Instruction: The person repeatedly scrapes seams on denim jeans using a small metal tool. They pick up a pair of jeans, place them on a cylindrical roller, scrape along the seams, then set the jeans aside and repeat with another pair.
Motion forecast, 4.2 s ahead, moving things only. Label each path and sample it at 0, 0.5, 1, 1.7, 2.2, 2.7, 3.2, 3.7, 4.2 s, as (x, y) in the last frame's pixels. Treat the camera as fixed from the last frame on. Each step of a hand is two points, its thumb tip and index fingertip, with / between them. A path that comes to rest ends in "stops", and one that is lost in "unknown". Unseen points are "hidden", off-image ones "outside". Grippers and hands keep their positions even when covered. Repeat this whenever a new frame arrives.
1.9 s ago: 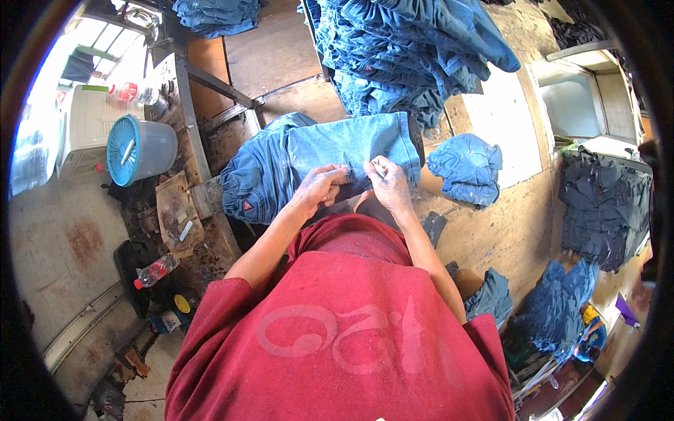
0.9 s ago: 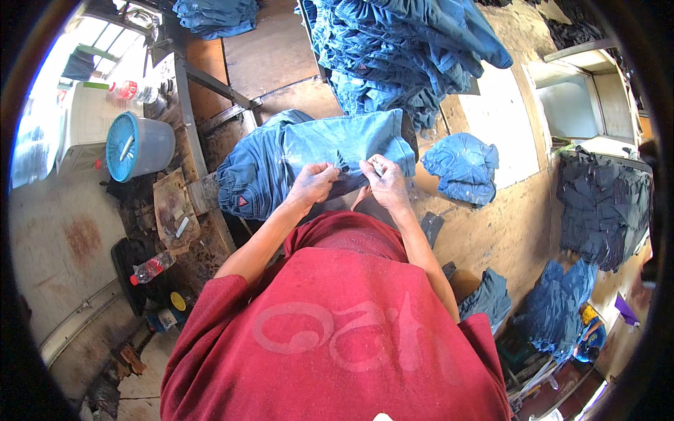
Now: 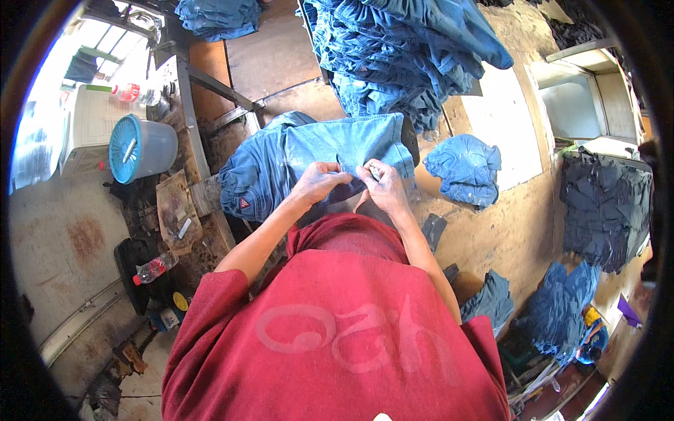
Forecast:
small metal scraping tool: (375, 172) (376, 174) (368, 179) (330, 180) (339, 170) (353, 174) (360, 177) (357, 176) (367, 166)
left hand: (348, 174)/(343, 181) (344, 176)/(341, 183) (323, 194)/(336, 152) (319, 195)/(340, 155) (316, 192)/(340, 152) (315, 192)/(341, 151) (326, 180)/(335, 140) (326, 194)/(339, 151) (327, 196)/(340, 153)
right hand: (359, 169)/(367, 180) (359, 171)/(370, 179) (369, 182)/(374, 178) (336, 186)/(337, 175) (339, 181)/(339, 176) (336, 195)/(338, 184) (361, 182)/(361, 178) (363, 169)/(368, 174) (373, 166)/(376, 168)

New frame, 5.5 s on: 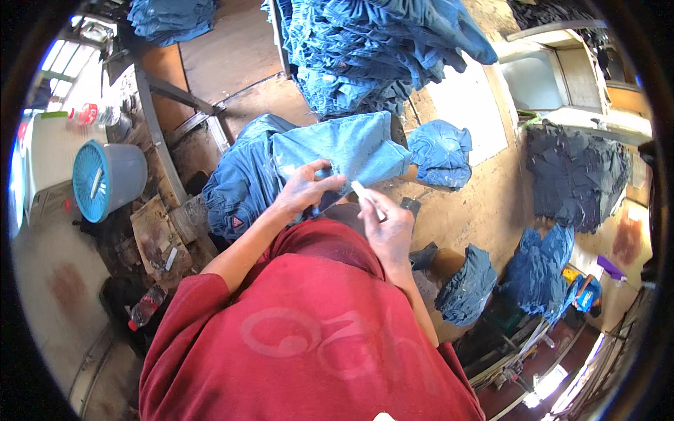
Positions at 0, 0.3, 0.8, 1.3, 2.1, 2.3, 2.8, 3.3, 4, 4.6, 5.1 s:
blue denim jeans with red triangle patch: (297, 155) (292, 155) (316, 165) (293, 166) (336, 154) (382, 147) (550, 83) (401, 4) (391, 8) stops
blue denim jeans with frayed patches: (440, 154) (440, 154) (440, 154) (440, 154) (440, 154) (440, 154) (440, 154) (440, 154) (439, 149) (484, 156) (468, 118)
small metal scraping tool: (362, 194) (372, 178) (340, 152) (416, 158) (448, 140) (506, 152) (619, 196) (493, 148) (448, 162) (530, 189) (491, 175)
left hand: (336, 186)/(329, 165) (324, 164)/(327, 169) (316, 148)/(316, 146) (208, 167)/(204, 176) (267, 162)/(263, 149) (353, 149)/(351, 136) (574, 4)/(567, 3) outside outside (517, 198)/(509, 195) (498, 128)/(496, 132)
right hand: (359, 201)/(357, 193) (374, 182)/(373, 177) (348, 157)/(342, 153) (398, 158)/(404, 153) (443, 133)/(442, 137) (493, 152)/(486, 156) (616, 187)/(612, 182) (493, 141)/(491, 152) (433, 164)/(443, 159) (510, 183)/(522, 184) (471, 153)/(495, 169)

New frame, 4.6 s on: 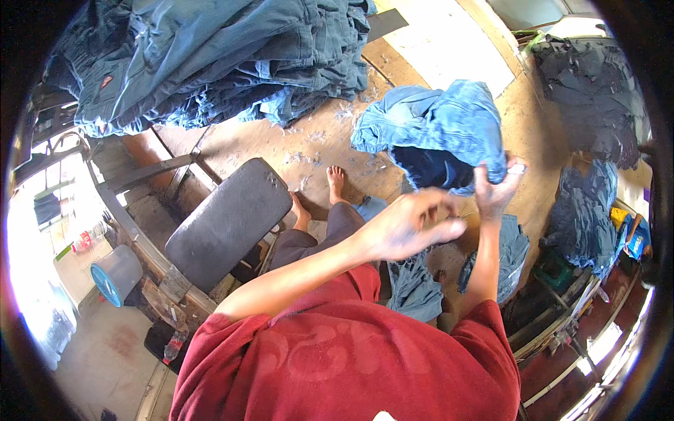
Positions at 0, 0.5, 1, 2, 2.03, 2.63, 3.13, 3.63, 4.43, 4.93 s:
blue denim jeans with frayed patches: (437, 132) (330, 134) (288, 121) (234, 221) (233, 219) (226, 226) (236, 215) (229, 217) stops
small metal scraping tool: (516, 168) (396, 198) hidden hidden hidden (311, 161) (337, 120) (302, 146) hidden hidden
left hand: (455, 223)/(452, 209) (361, 131)/(372, 131) (265, 98)/(284, 91) (173, 239)/(185, 229) (171, 244)/(181, 234) (175, 268)/(161, 270) (209, 238)/(193, 224) (232, 257)/(219, 239) (225, 195)/(209, 174) (222, 181)/(219, 171)
right hand: (481, 164)/(502, 162) (355, 173)/(393, 191) (341, 165)/(342, 162) (250, 251)/(269, 232) (268, 221)/(297, 208) (281, 164)/(307, 161) (321, 122)/(336, 125) (289, 146)/(304, 148) (300, 161)/(324, 159) (302, 146)/(322, 148)

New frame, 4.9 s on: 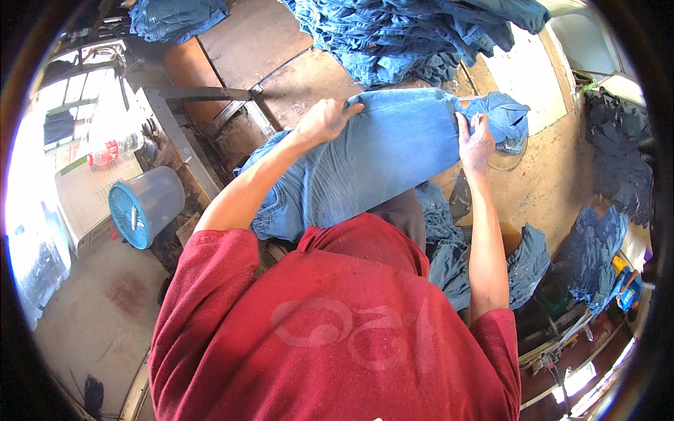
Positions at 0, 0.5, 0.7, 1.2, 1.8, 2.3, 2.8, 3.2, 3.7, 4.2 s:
small metal scraping tool: hidden hidden (370, 157) (360, 153) (360, 151) (369, 177) (363, 152) (364, 152) (368, 166) (371, 164)
left hand: (366, 115)/(350, 104) (361, 126)/(348, 118) (353, 131)/(349, 122) (358, 128)/(351, 121) stops
right hand: (458, 114)/(473, 122) (452, 139)/(462, 134) (370, 165)/(371, 153) (363, 165)/(358, 155) (365, 161)/(364, 154) (371, 184)/(368, 170) (369, 166)/(366, 159) (370, 163)/(367, 156) (372, 173)/(368, 164) (373, 170)/(370, 163)

